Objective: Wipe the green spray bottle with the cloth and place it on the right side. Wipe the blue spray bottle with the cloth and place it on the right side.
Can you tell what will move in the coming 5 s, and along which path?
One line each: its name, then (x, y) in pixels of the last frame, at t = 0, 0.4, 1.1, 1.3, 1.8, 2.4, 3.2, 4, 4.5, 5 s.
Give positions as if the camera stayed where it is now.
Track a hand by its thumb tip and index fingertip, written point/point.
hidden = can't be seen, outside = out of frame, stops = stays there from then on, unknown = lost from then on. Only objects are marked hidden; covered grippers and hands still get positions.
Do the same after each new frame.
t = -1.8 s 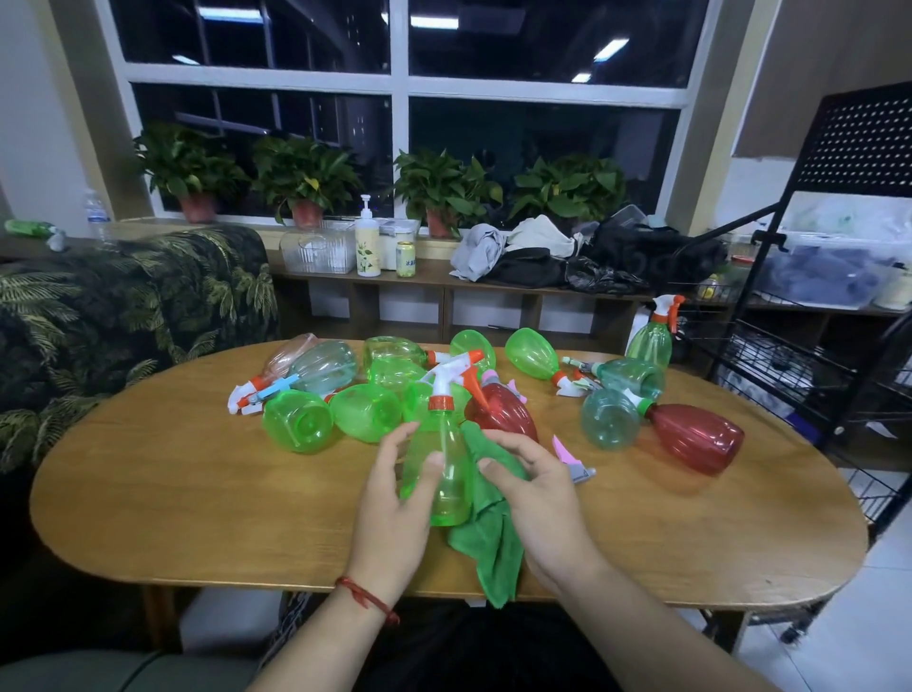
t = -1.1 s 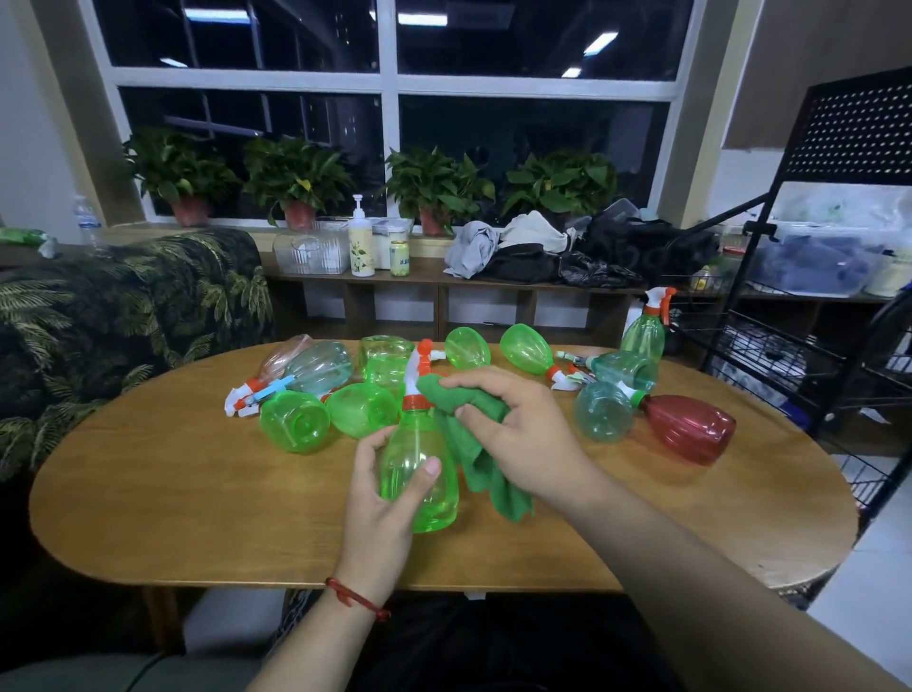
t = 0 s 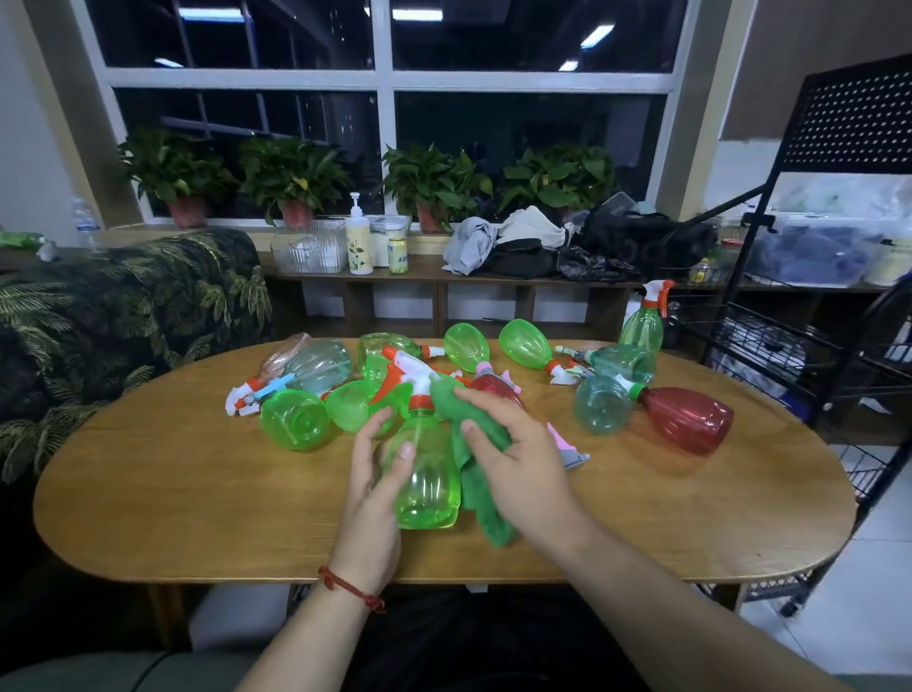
green spray bottle with orange trigger: (425, 464) (436, 477) (441, 474) (440, 480) (450, 449) (686, 306) (697, 341) (688, 334) stops
green cloth: (472, 464) (416, 402) (478, 412) (474, 413) (524, 480) (709, 364) (723, 372) (742, 353) (689, 352) (521, 436)
blue spray bottle with gray trigger: (621, 364) (621, 364) (621, 364) (621, 364) (621, 364) (621, 364) (621, 364) (631, 369) (622, 326) (456, 443)
left hand: (420, 444)/(400, 411) (431, 452)/(398, 406) (419, 454)/(409, 408) (419, 459)/(414, 410) (435, 428)/(411, 382) (673, 310)/(661, 288) (696, 350)/(685, 332) (660, 372)/(615, 353) (648, 340)/(619, 296) (490, 495)/(452, 408)
right hand: (467, 423)/(457, 385) (432, 423)/(397, 389) (462, 370)/(441, 348) (455, 382)/(436, 355) (517, 430)/(498, 404) (693, 325)/(708, 298) (712, 352)/(725, 326) (734, 330)/(749, 302) (691, 320)/(700, 294) (525, 420)/(518, 388)

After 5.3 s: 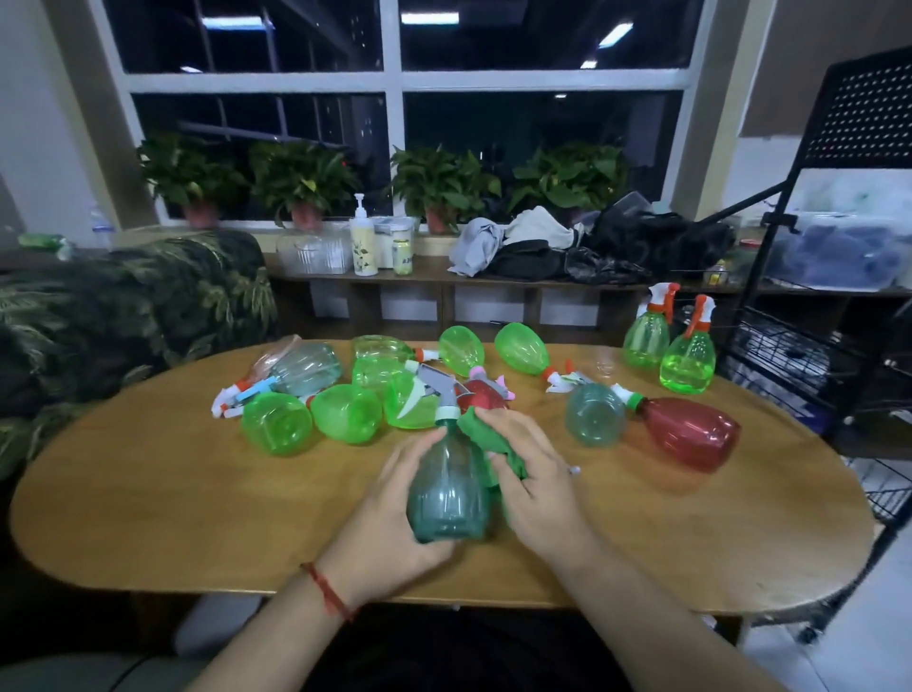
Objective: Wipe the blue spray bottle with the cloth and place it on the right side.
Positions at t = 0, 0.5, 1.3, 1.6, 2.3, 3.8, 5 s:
green cloth: (489, 442) (478, 459) (466, 477) (494, 472) (462, 474) (471, 483) (495, 473)
blue spray bottle with gray trigger: (449, 482) (449, 486) (424, 466) (451, 486) (417, 458) (416, 453) (455, 479)
left hand: (461, 538)/(450, 434) (468, 541)/(447, 436) (458, 516)/(425, 419) (471, 541)/(453, 430) (457, 502)/(409, 407) (456, 494)/(404, 414) (476, 536)/(448, 423)
right hand: (496, 451)/(478, 409) (501, 471)/(467, 442) (491, 484)/(451, 462) (496, 465)/(471, 430) (472, 477)/(453, 452) (478, 472)/(457, 449) (493, 451)/(476, 430)

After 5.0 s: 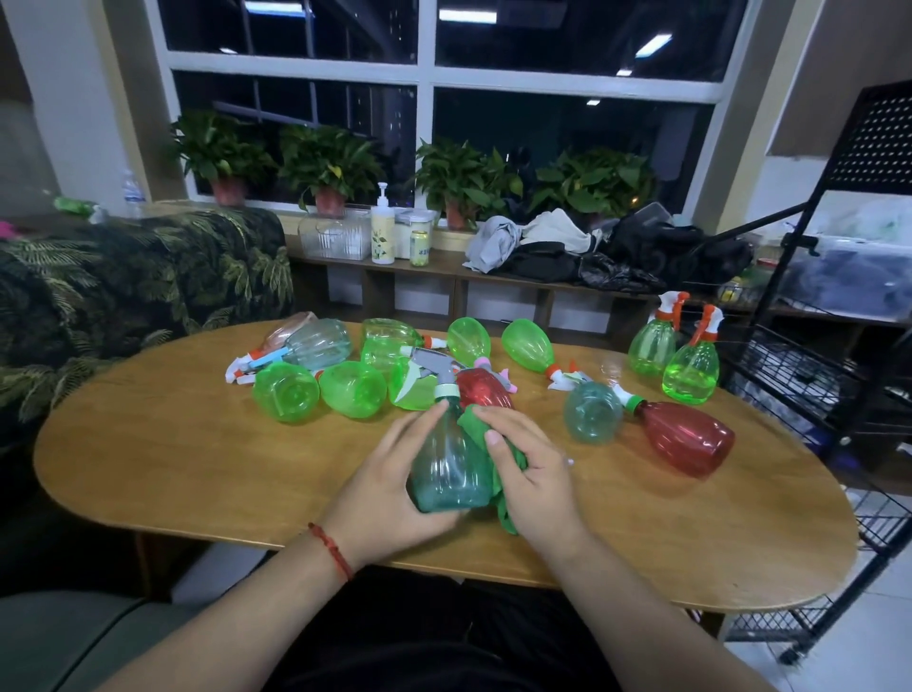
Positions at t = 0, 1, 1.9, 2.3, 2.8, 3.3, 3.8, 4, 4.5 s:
green cloth: (489, 454) (501, 471) (496, 470) (505, 475) (472, 463) (509, 476) (473, 461) (476, 466) (510, 477)
blue spray bottle with gray trigger: (450, 457) (458, 468) (454, 465) (459, 466) (426, 441) (465, 472) (428, 441) (430, 444) (466, 472)
left hand: (466, 511)/(448, 402) (472, 523)/(459, 414) (472, 518)/(453, 411) (471, 525)/(458, 410) (458, 481)/(416, 390) (474, 527)/(461, 416) (460, 479)/(413, 394) (462, 485)/(422, 394) (473, 529)/(461, 414)
right hand: (489, 433)/(475, 412) (494, 424)/(477, 405) (493, 434)/(477, 410) (497, 432)/(486, 410) (479, 451)/(464, 429) (502, 431)/(485, 411) (481, 451)/(465, 428) (480, 445)/(467, 424) (500, 435)/(488, 414)

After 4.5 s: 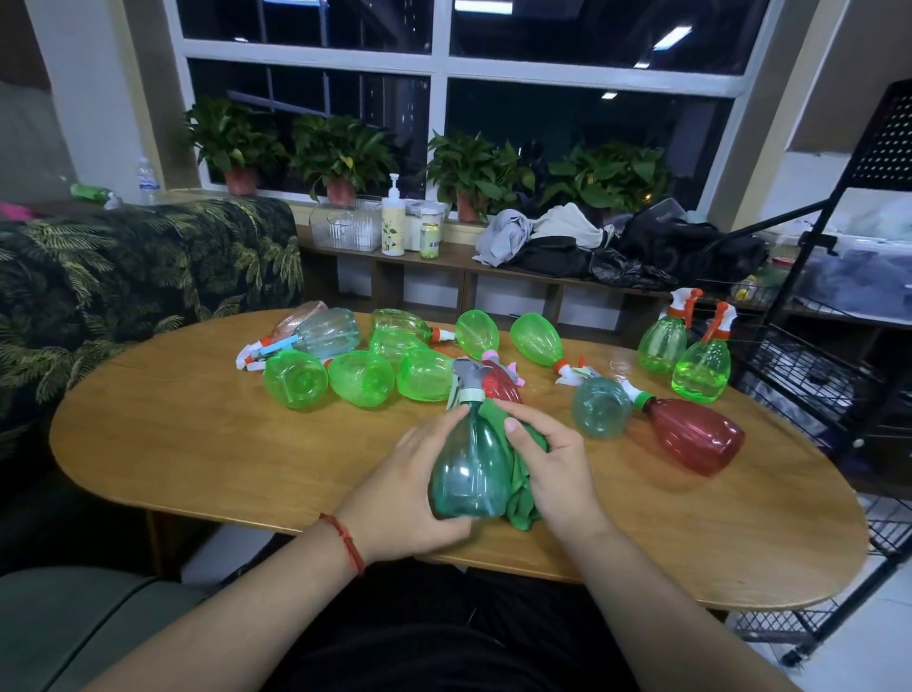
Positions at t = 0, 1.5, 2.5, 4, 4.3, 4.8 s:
green cloth: (516, 468) (479, 464) (493, 474) (477, 459) (502, 468) (503, 467)
blue spray bottle with gray trigger: (472, 462) (432, 437) (444, 445) (427, 439) (455, 460) (456, 457)
left hand: (478, 519)/(468, 405) (467, 476)/(422, 387) (471, 486)/(432, 392) (465, 479)/(414, 394) (474, 511)/(449, 407) (476, 511)/(453, 398)
right hand: (507, 426)/(495, 405) (483, 446)/(468, 425) (485, 443)/(476, 419) (474, 454)/(462, 429) (492, 436)/(479, 411) (489, 433)/(480, 410)

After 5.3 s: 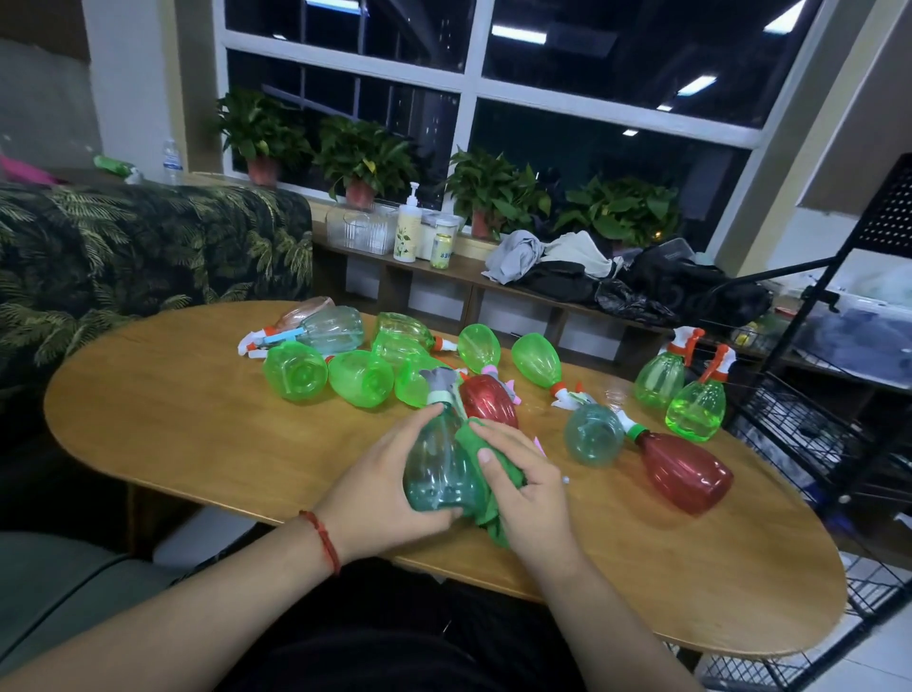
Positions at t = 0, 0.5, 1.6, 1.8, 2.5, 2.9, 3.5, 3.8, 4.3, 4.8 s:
green cloth: (484, 478) (505, 484) (487, 490) (485, 490) (500, 485) (469, 433) (486, 489) (485, 491) (495, 465) (475, 481)
blue spray bottle with gray trigger: (440, 459) (461, 480) (438, 442) (433, 433) (453, 427) (428, 431) (464, 412) (462, 422) (432, 419) (419, 443)
left hand: (463, 515)/(445, 404) (466, 538)/(465, 420) (465, 487)/(431, 389) (470, 469)/(419, 388) (463, 416)/(452, 380) (451, 389)/(441, 392) (488, 439)/(465, 382) (478, 448)/(464, 385) (438, 429)/(453, 352) (436, 420)/(427, 363)
right hand: (480, 451)/(472, 426) (497, 445)/(489, 422) (485, 448)/(479, 422) (484, 451)/(479, 424) (513, 435)/(507, 411) (462, 470)/(443, 447) (510, 438)/(484, 422) (507, 440)/(482, 424) (505, 418)/(512, 393) (471, 428)/(470, 403)

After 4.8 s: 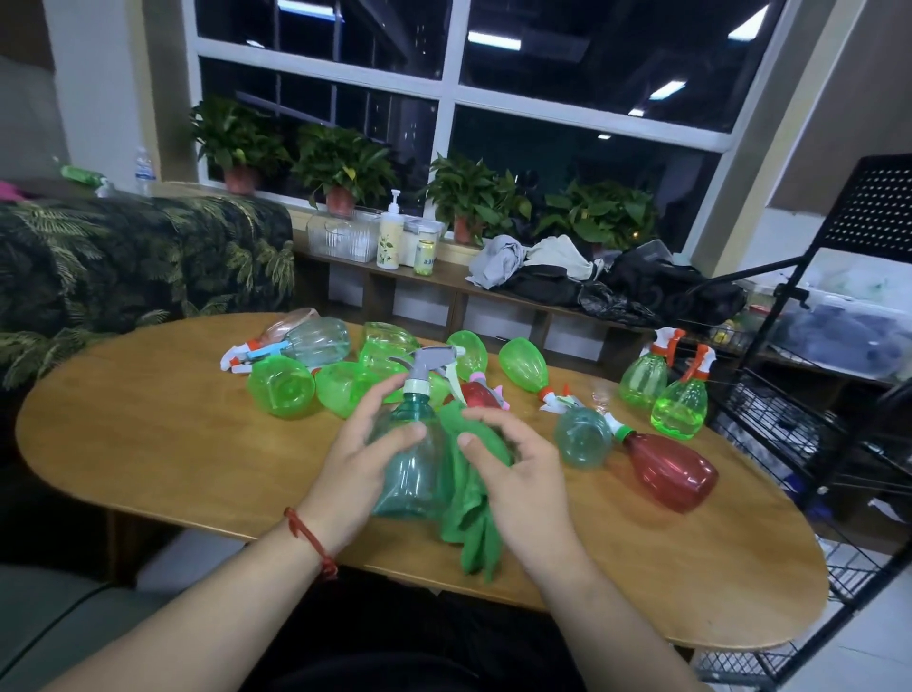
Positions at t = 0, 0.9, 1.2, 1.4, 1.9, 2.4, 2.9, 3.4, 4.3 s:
green cloth: (469, 492) (478, 420) (505, 464) (495, 412) (485, 432) (478, 495) (477, 504) (484, 489) (481, 486)
blue spray bottle with gray trigger: (412, 457) (437, 480) (411, 466) (418, 468) (418, 474) (408, 470) (421, 447) (417, 441) (425, 446)
left hand: (428, 433)/(417, 375) (444, 450)/(433, 384) (434, 449)/(412, 376) (447, 466)/(439, 386) (441, 484)/(444, 403) (429, 449)/(414, 375) (420, 401)/(415, 413) (414, 401)/(408, 419) (430, 415)/(421, 377)
right hand: (463, 438)/(461, 414) (484, 417)/(469, 377) (507, 410)/(500, 377) (487, 393)/(468, 358) (494, 400)/(466, 371) (484, 430)/(467, 409) (474, 446)/(464, 417) (481, 432)/(490, 422) (466, 432)/(479, 388)

